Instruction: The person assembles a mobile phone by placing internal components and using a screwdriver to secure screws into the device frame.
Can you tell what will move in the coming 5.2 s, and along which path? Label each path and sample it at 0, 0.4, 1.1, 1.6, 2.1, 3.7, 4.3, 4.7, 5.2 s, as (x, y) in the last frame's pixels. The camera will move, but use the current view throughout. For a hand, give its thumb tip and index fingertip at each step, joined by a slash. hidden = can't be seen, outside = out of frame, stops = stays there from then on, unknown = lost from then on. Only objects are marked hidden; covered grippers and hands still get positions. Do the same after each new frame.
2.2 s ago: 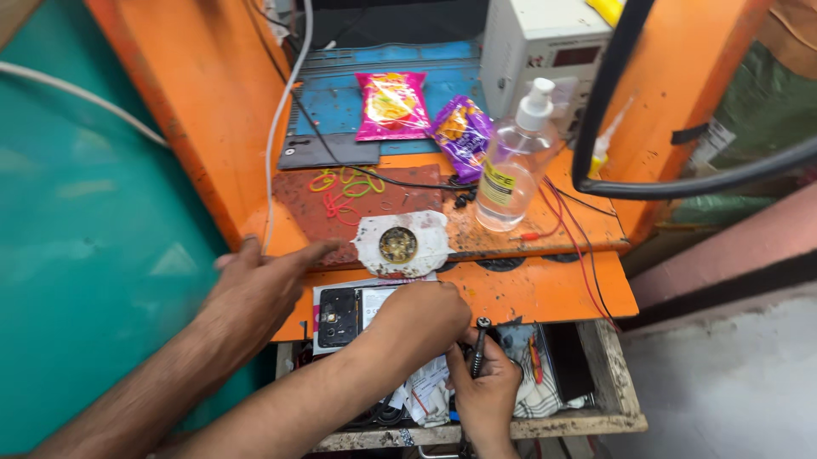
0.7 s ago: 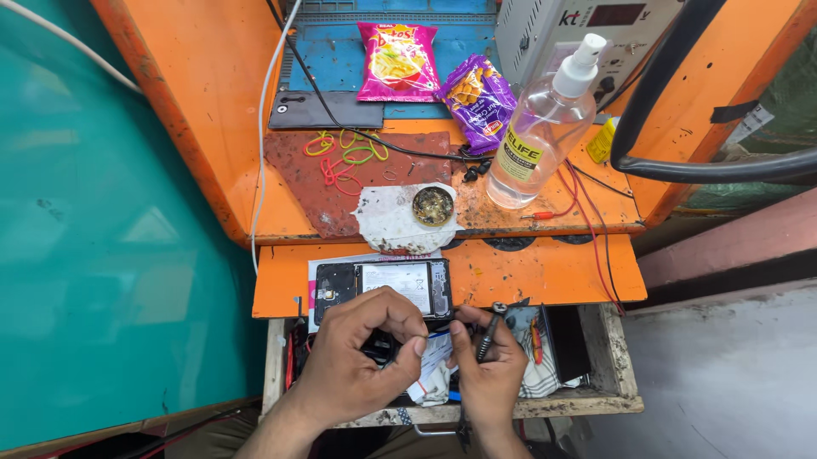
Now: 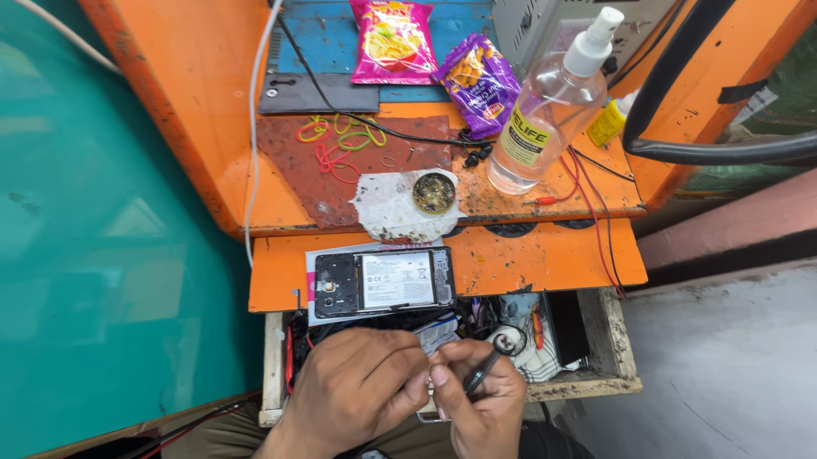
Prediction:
silver precision screwdriver: (484, 370) (469, 403) (529, 385) (496, 391) (497, 405) hidden (499, 358) (502, 346) (486, 282)
left hand: (425, 378)/(416, 357) (416, 425)/(420, 409) (397, 406)/(391, 399) (412, 388)/(389, 378) (421, 398)/(393, 408) (423, 323)/(414, 322) (426, 363)/(400, 359) (432, 350)/(407, 342) (433, 305)/(422, 267)
right hand: (440, 370)/(447, 352) (431, 416)/(442, 404) (546, 371)/(512, 374) (466, 389)/(477, 376) (459, 404)/(470, 389) (479, 333)/(485, 328) (496, 358)/(484, 354) (486, 348)/(483, 341) (464, 287)/(461, 277)

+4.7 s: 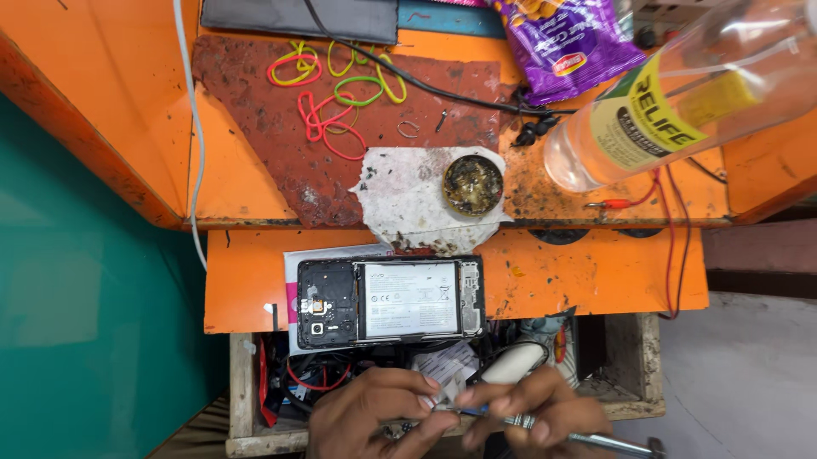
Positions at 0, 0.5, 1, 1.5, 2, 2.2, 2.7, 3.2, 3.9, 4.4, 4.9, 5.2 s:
silver precision screwdriver: (562, 432) (545, 328) (535, 339) (536, 321) (531, 310) (535, 334) (532, 327) (534, 362) (507, 374) (508, 370) (504, 369) (513, 365)
left hand: (455, 412)/(422, 402) (464, 354)/(452, 295) stops
right hand: (535, 426)/(532, 417) (506, 324)/(507, 315) (495, 333)/(497, 321) (497, 325)/(504, 303) (528, 324)/(585, 298) (529, 329)/(584, 320) (531, 325)/(579, 318) (534, 368)/(599, 351) (500, 380)/(541, 373) (514, 386)/(553, 376) (510, 386)/(543, 379) (511, 379)/(567, 365)

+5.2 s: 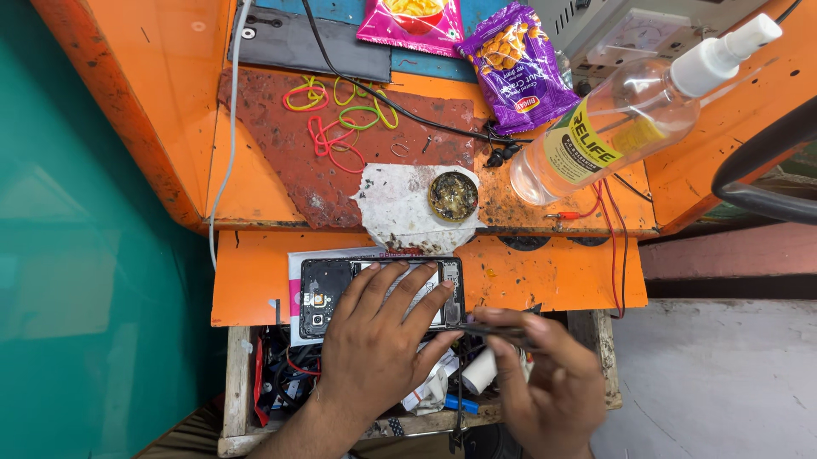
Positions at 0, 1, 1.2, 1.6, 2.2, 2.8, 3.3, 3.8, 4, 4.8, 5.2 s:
silver precision screwdriver: (495, 331) (499, 343) (500, 347) (502, 336) (504, 329) (542, 205) (565, 244) (484, 329) (486, 348) (491, 333) (543, 246)
left hand: (455, 337)/(442, 284) (454, 337)/(443, 283) (455, 337)/(443, 283) (454, 337)/(442, 283) (458, 334)/(447, 280) (383, 251)/(375, 238) (402, 178)/(383, 170) (371, 375)/(345, 368) (364, 369)/(330, 372) (388, 360)/(346, 370) (419, 337)/(380, 315)
right hand: (494, 347)/(537, 322) (507, 354)/(541, 338) (500, 355)/(536, 343) (516, 343)/(548, 329) (495, 345)/(546, 323) (556, 210)/(570, 179) (586, 247)/(573, 225) (477, 349)/(471, 323) (470, 365)/(468, 342) (457, 348)/(470, 335) (505, 254)/(503, 244)

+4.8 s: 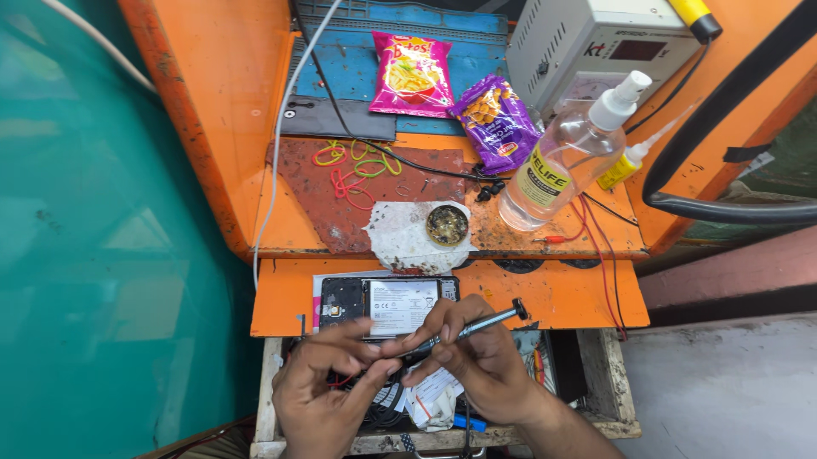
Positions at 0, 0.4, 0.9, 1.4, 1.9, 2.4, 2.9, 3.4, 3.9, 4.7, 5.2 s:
silver precision screwdriver: (465, 331) (509, 265) (486, 271) (481, 264) (471, 255) (465, 253) (466, 253) (466, 253) (507, 257) (515, 268) (504, 258)
left hand: (388, 361)/(354, 365) (413, 343)/(380, 322) (427, 357)/(407, 321) (466, 338)/(442, 280) (466, 335)/(441, 278) (463, 336)/(439, 279) (463, 335)/(438, 279) (461, 335)/(437, 278) (462, 336)/(440, 285) (383, 201)/(372, 199) (400, 279)/(385, 268)
right hand: (439, 345)/(447, 333) (480, 273)/(477, 265) (467, 280)/(466, 277) (464, 277)/(460, 246) (455, 269)/(494, 222) (472, 262)/(484, 233) (472, 260)/(484, 236) (462, 262)/(480, 233) (508, 260)/(550, 238) (517, 274)/(539, 262) (492, 267)/(515, 236)

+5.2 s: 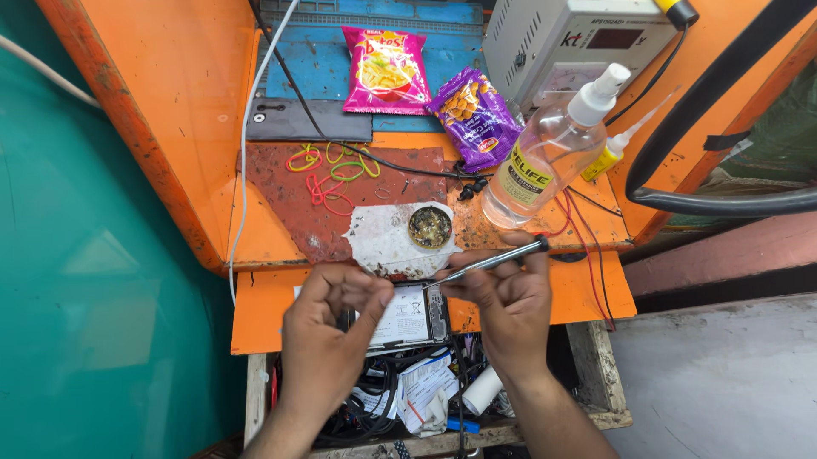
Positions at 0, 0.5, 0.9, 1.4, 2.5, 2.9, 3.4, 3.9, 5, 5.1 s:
silver precision screwdriver: (492, 261) (477, 277) (478, 284) (491, 285) (497, 267) (490, 271) (478, 288) (520, 291) (515, 294) (495, 299)
left hand: (383, 290)/(367, 280) (397, 315)/(379, 308) (402, 319)/(384, 319) (416, 319)/(390, 301) (403, 314)/(397, 295) (414, 326)/(399, 294) (405, 320)/(398, 315) (302, 240)/(307, 211) (389, 338)/(381, 336) (386, 348)/(368, 342)
right hand: (479, 272)/(502, 238) (459, 292)/(481, 259) (453, 295)/(476, 267) (465, 299)/(475, 279) (502, 265)/(493, 252) (473, 281)/(480, 263) (451, 297)/(464, 279) (488, 289)/(508, 275) (486, 301)/(500, 282) (471, 310)/(484, 288)

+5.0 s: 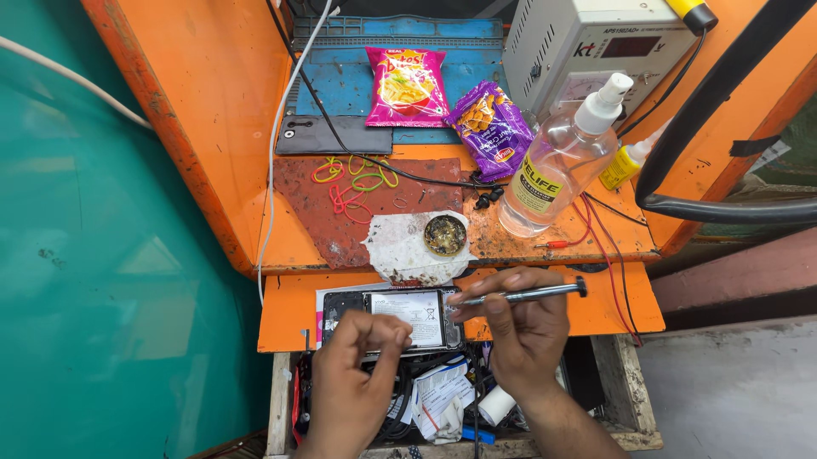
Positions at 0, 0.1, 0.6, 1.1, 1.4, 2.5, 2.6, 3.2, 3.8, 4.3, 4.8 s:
silver precision screwdriver: (523, 295) (503, 299) (494, 329) (491, 352) (489, 359) (485, 285) (481, 289) (460, 286) (484, 305) (485, 308) (473, 300)
left hand: (401, 334)/(393, 332) (398, 345)/(380, 338) (396, 369)/(365, 357) (403, 373)/(354, 361) (403, 358)/(366, 348) (377, 369)/(341, 359) (380, 370)/(347, 357) (379, 370)/(350, 355) (374, 368)/(353, 356) (372, 367)/(355, 358) (360, 344)/(352, 329)
right hand: (494, 300)/(510, 282) (479, 309)/(493, 287) (474, 342)/(490, 319) (462, 366)/(479, 349) (445, 368)/(468, 354) (462, 304)/(470, 299) (457, 306)/(466, 296) (436, 304)/(467, 257) (473, 301)/(495, 282) (474, 302)/(493, 286) (457, 306)/(480, 283)

